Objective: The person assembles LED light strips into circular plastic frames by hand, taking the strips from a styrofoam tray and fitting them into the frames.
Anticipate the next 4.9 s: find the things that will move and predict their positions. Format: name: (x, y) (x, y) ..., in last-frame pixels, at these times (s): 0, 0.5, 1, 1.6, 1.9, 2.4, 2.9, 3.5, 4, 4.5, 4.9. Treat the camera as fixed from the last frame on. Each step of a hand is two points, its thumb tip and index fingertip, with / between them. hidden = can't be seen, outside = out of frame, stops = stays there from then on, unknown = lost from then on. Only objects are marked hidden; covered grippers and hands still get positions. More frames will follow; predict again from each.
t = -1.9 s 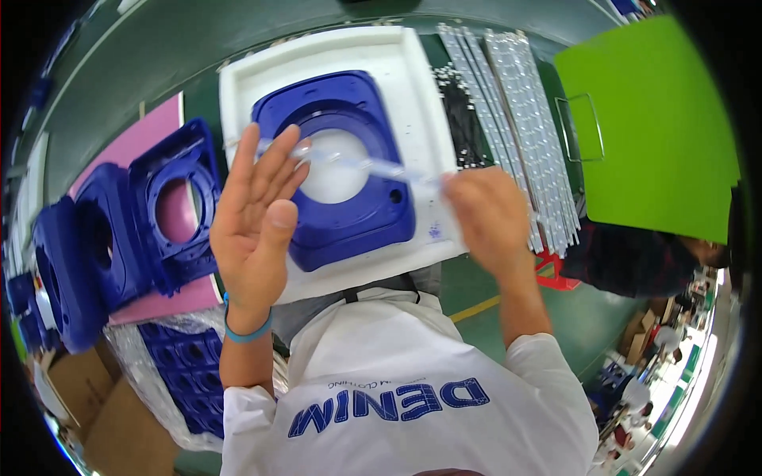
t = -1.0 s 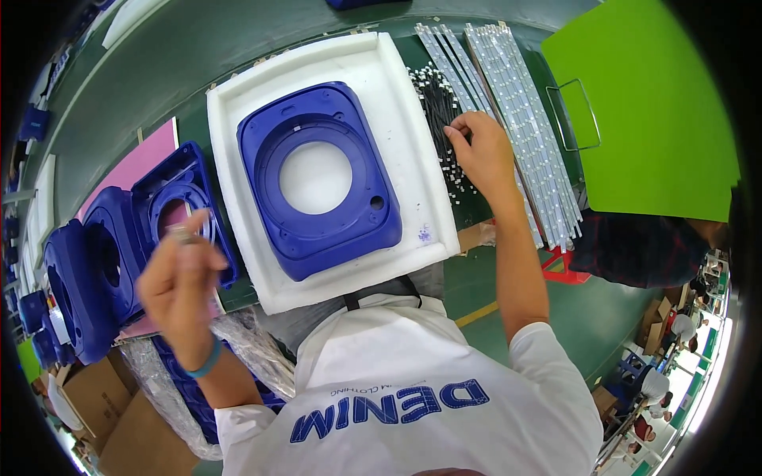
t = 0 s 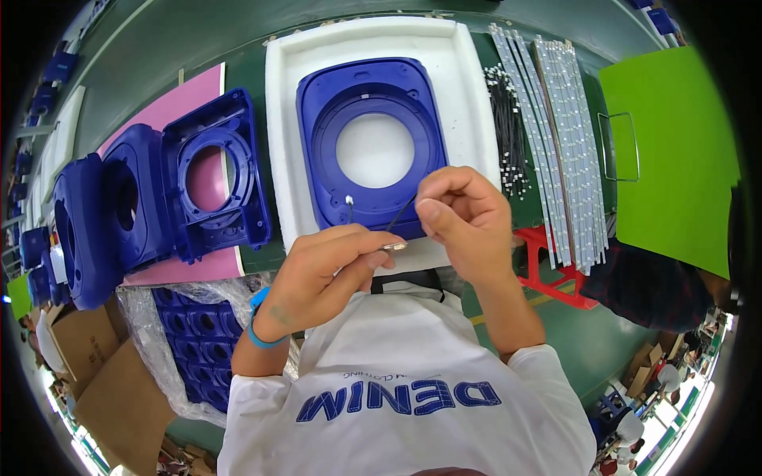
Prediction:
white LED strip: (388, 248) (397, 264) (299, 235) (312, 228) (312, 232) (310, 236) (365, 212) (358, 205) (353, 199) (362, 188) (341, 179)
short black cable with white plugs: (393, 221) (398, 235) (422, 195) (424, 261) (437, 282) (421, 271) (426, 291) (388, 235) (394, 150) (392, 137) (367, 139)
left hand: (376, 256)/(399, 245) (376, 265)/(404, 255) (331, 223)/(349, 201) (357, 206)/(373, 190) (356, 207)/(375, 184) (358, 218)/(369, 190) (355, 219)/(371, 197) (317, 211)/(334, 181) (348, 206)/(354, 189) (357, 199)/(363, 181) (337, 189)/(338, 172)
right hand: (422, 210)/(426, 186) (426, 187)/(403, 183) (420, 201)/(411, 192) (384, 213)/(385, 201) (379, 207)/(374, 203) (380, 214)/(380, 213) (381, 217)/(378, 213) (381, 245)/(377, 231) (395, 116)/(387, 105) (388, 97)/(380, 87) (380, 77)/(378, 55)

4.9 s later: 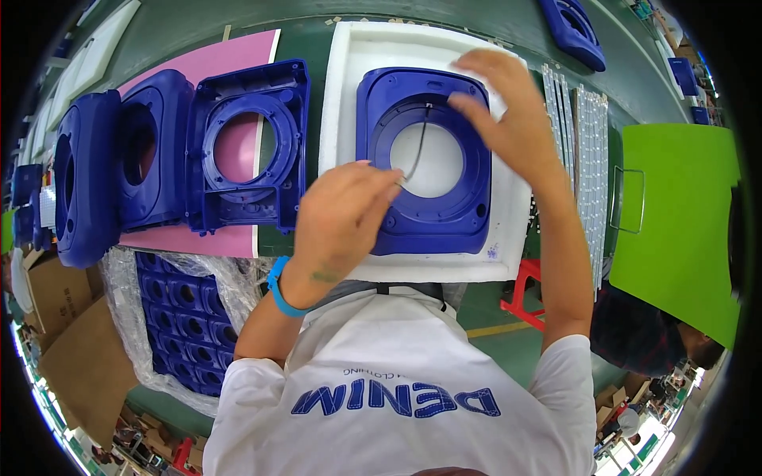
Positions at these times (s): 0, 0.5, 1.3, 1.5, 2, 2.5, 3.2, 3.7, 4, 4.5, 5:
white LED strip: (398, 181) (397, 123) (319, 227) (350, 247) (427, 214) (436, 211) (423, 210) (428, 217) (424, 215) stops
short black cable with white plugs: (420, 145) (414, 109) (446, 46) stops
left hand: (390, 189)/(397, 173) (394, 131)/(400, 117) (404, 111)/(414, 100) (413, 103)/(419, 94) (414, 108)/(423, 100) (404, 106)/(411, 100) (421, 108)/(417, 75) (393, 195)/(394, 177) (436, 110)/(455, 99) (446, 126)/(449, 121) (448, 105)/(466, 92)
right hand: (456, 92)/(460, 70) (397, 11)/(389, 35) (308, 319)/(288, 307) (347, 338)/(343, 325) (531, 220)/(532, 197) (518, 185)/(518, 154) (498, 155)/(509, 118) (483, 168)/(479, 135) (479, 169)/(477, 136) (474, 168)/(479, 154) (478, 180)/(477, 167)

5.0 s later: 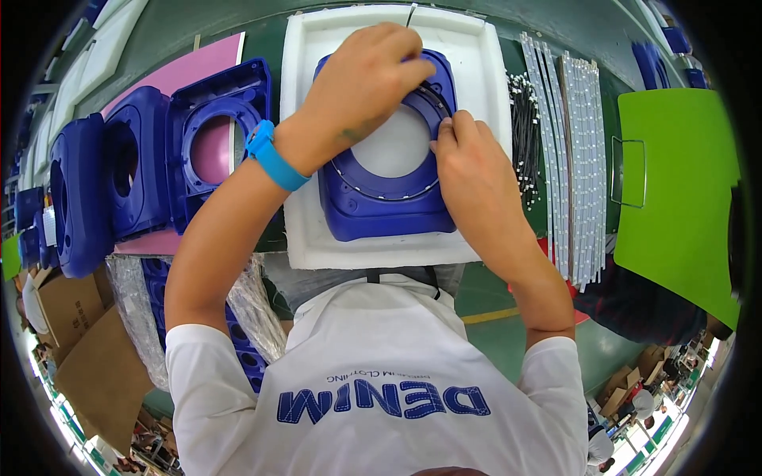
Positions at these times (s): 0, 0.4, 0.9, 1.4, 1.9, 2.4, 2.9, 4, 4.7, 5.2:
blue plastic frame with round opening: (389, 143) (389, 143) (389, 143) (394, 129) (429, 13) outside outside hidden hidden hidden
blue plastic frame with round opening: (219, 148) (219, 148) (219, 148) (219, 148) (219, 148) (219, 148) (181, 129) (382, 151) (404, 98) (401, 130)
white LED strip: (394, 199) (392, 194) (391, 201) (403, 181) (483, 34) outside hidden hidden hidden hidden
left hand: (410, 81)/(428, 65) (408, 79)/(421, 40) (368, 209)/(350, 186) (362, 225)/(355, 196) (365, 233)/(365, 223) (342, 221)/(317, 176) (174, 263)/(166, 146) (292, 151)/(295, 133) (344, 219)/(298, 152) (400, 220)/(407, 132)
right hand: (453, 157)/(450, 143) (445, 147)/(447, 132) (420, 202)/(435, 153) (414, 238)/(406, 182) (479, 137)/(491, 78) outside (446, 105)/(443, 47) (539, 149)/(542, 130) (453, 41)/(458, 21) (451, 228)/(432, 188)

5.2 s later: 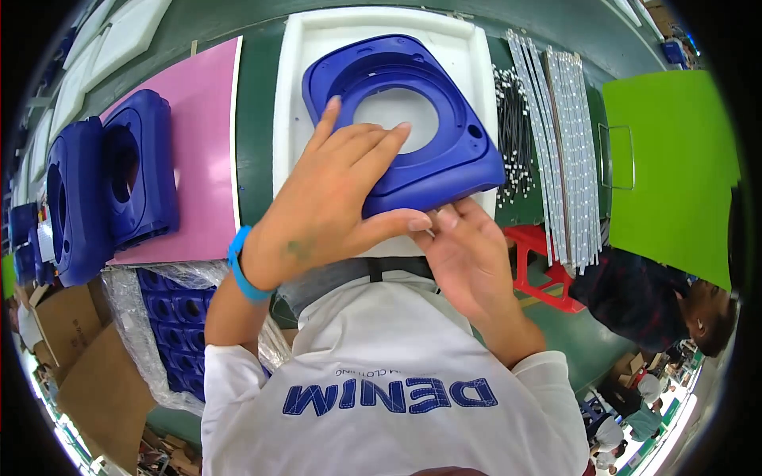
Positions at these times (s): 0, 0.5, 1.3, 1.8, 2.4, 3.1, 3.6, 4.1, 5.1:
blue plastic frame with round opening: (400, 125) (386, 132) stops
white LED strip: hidden hidden (568, 142) (583, 153) (257, 242) (256, 273) (249, 277) (247, 277) (242, 277)
left hand: (405, 209)/(408, 125) (354, 165)/(362, 116) (373, 217)/(384, 144) (390, 206)/(392, 130) (59, 155)/(67, 104) (364, 191)/(379, 178) (363, 189)/(378, 173) unknown
right hand: (454, 212)/(432, 178) (554, 144)/(565, 132) (560, 131)/(563, 132) (580, 136)/(584, 124) (510, 119)/(511, 118) (498, 101)/(506, 109) (514, 109)/(514, 112) (503, 108)/(511, 113) (489, 113)/(500, 120)

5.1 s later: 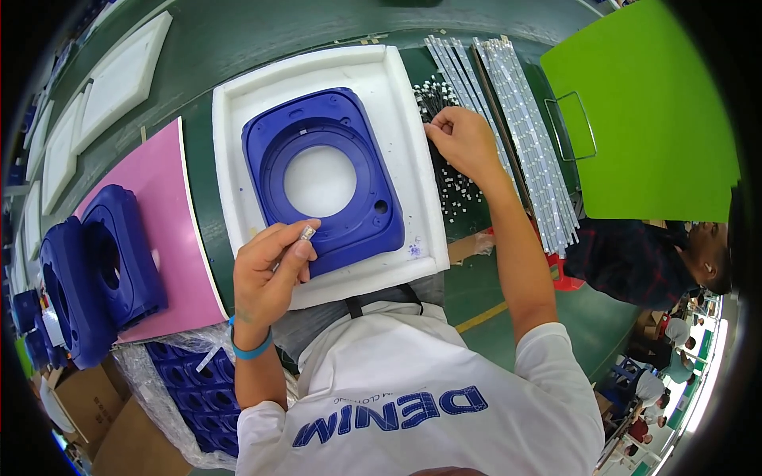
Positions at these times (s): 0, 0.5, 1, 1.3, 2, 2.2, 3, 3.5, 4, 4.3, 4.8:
white LED strip: (221, 343) (297, 234) (294, 254) (299, 251) (283, 263) (281, 264) (276, 278) (276, 284) (256, 273) (280, 262) (283, 261)
short black cable with white plugs: (441, 149) (463, 158) (360, 217) (409, 196) (366, 239) (366, 241) (362, 246) (361, 248) (336, 185) (324, 173) (327, 172)
left hand: (307, 244)/(317, 223) (301, 239)/(310, 230) (294, 263)/(302, 253) (296, 259)/(306, 247) (311, 246)/(320, 219) (313, 243)/(320, 217) (314, 249)/(318, 226) (313, 258)/(318, 233) (285, 254)/(288, 234) (305, 237)/(311, 223) (308, 236)/(312, 221)
right hand: (426, 127)/(439, 130) (467, 127)/(464, 122) (408, 202)/(408, 199) (394, 205)/(396, 200) (337, 240)/(334, 234) (334, 240)/(332, 239) (328, 243)/(325, 239) (322, 247)/(322, 244) (358, 162)/(346, 157) (323, 132)/(315, 127) (323, 131)/(317, 123)

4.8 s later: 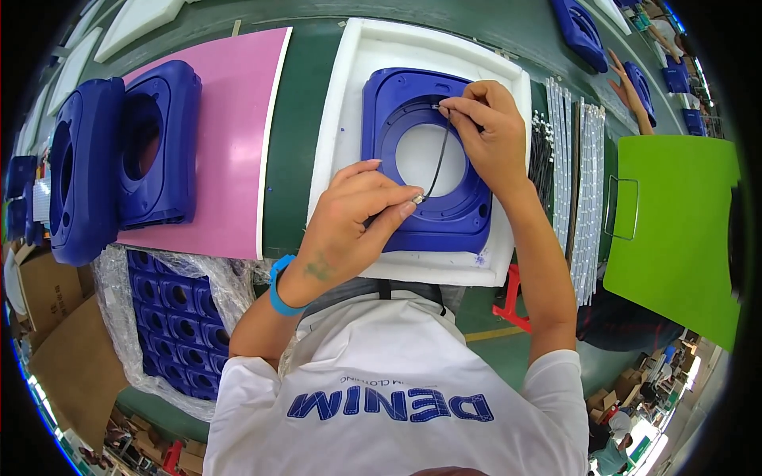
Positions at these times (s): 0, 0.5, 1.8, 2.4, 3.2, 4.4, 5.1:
white LED strip: (369, 221) (305, 300) (297, 256) (273, 238) (439, 212) (434, 218) (423, 216)
short black cable with white plugs: (442, 155) (414, 115) (449, 53) stops
left hand: (408, 208)/(418, 195) (382, 153)/(387, 137) (408, 115)/(413, 108) (414, 104)/(421, 100) (413, 110)/(422, 105) (395, 208)/(394, 197) (442, 124)/(455, 114)
right hand: (449, 114)/(449, 105) (442, 69)/(443, 65) (474, 63)/(479, 49) (288, 329)/(260, 322) (523, 211)/(524, 189) (484, 177)/(482, 141) (479, 177)/(481, 160)

